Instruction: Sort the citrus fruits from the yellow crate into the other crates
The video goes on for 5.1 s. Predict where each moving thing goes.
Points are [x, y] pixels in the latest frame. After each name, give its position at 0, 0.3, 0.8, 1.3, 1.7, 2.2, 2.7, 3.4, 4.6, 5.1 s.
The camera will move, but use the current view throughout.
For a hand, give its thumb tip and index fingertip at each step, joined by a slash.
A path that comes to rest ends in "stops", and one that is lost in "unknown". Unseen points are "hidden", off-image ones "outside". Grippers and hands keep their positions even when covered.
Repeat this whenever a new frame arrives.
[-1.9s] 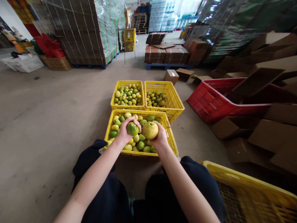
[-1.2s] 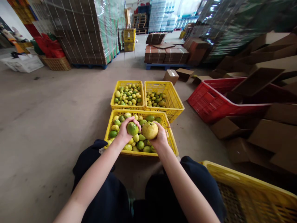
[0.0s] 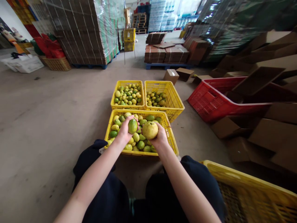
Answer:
left hand: [134, 115]/[133, 118] [134, 117]/[134, 120] [130, 122]/[132, 125] [127, 121]/[131, 120] [128, 121]/[134, 119] stops

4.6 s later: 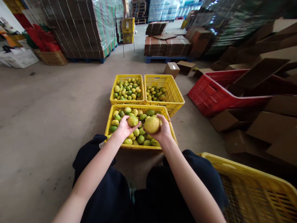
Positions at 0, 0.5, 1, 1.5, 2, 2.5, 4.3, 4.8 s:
small yellow-green lemon: [133, 121] [133, 121] [133, 121] [132, 121] [133, 120] [138, 115] hidden hidden
large round yellow lemon: [152, 125] [152, 125] [152, 125] [152, 125] [151, 123] [154, 115] [168, 120] [156, 125]
left hand: [129, 116]/[135, 115] [129, 116]/[135, 115] [130, 116]/[134, 115] [130, 116]/[135, 115] [130, 115]/[134, 114] [145, 120]/[137, 109] unknown
right hand: [156, 115]/[153, 116] [156, 115]/[153, 116] [156, 116]/[153, 116] [156, 115]/[153, 117] [156, 114]/[152, 116] [151, 117]/[161, 111] [171, 111]/[168, 110] [158, 116]/[156, 118]

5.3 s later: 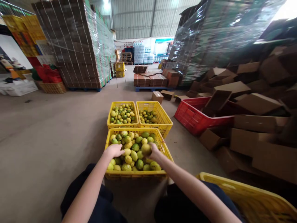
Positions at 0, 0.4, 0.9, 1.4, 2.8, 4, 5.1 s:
large round yellow lemon: [146, 149] [149, 109] hidden hidden hidden hidden hidden
pointed yellow lemon: hidden hidden hidden hidden [129, 132] [136, 138] [138, 137]
oval green lemon: hidden hidden hidden hidden [166, 138] [154, 136] [149, 139]
left hand: [124, 152]/[122, 149] [123, 150]/[121, 147] [123, 149]/[120, 146] [123, 149]/[120, 147] [132, 138]/[127, 129] [146, 143]/[135, 133] [144, 142]/[139, 131]
right hand: [150, 133]/[148, 134] [159, 126]/[158, 126] [146, 149]/[148, 147] [146, 130]/[145, 132] [166, 130]/[164, 135] [147, 136]/[151, 133] [142, 140]/[145, 134]

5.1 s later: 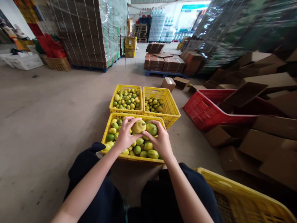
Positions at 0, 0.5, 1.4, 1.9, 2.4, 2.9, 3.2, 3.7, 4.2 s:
pointed yellow lemon: [139, 126] [139, 124] [133, 123] [134, 126] [134, 127] [130, 126] stops
left hand: [145, 132]/[142, 120] [144, 131]/[135, 118] [129, 114]/[135, 116] [133, 116]/[136, 120] [129, 118]/[138, 118] [126, 117]/[133, 119] [129, 120]/[135, 119] [131, 119]/[138, 119] [129, 118]/[136, 116]
right hand: [143, 130]/[148, 124] [145, 129]/[156, 124] [153, 123]/[148, 123] [154, 120]/[150, 126] [156, 118]/[148, 124] [152, 122]/[150, 127] [152, 119]/[146, 124] [150, 122]/[149, 126] [151, 122]/[147, 126]

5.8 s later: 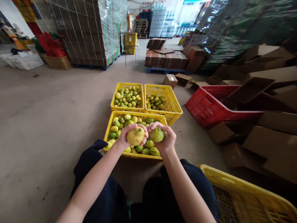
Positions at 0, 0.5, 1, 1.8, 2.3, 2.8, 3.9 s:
pointed yellow lemon: [135, 136] [132, 128] [134, 134] [150, 125] [147, 126] [147, 126] [146, 123]
oval green lemon: [157, 134] [146, 127] [139, 123] [137, 122] [134, 126] [134, 126] [134, 120]
left hand: [137, 123]/[142, 129] [131, 119]/[136, 118] unknown
right hand: [159, 125]/[153, 130] [149, 121]/[144, 118] [126, 139]/[133, 124] [144, 128]/[150, 118] [143, 124]/[149, 121] [147, 121]/[146, 121] [151, 119]/[146, 118]

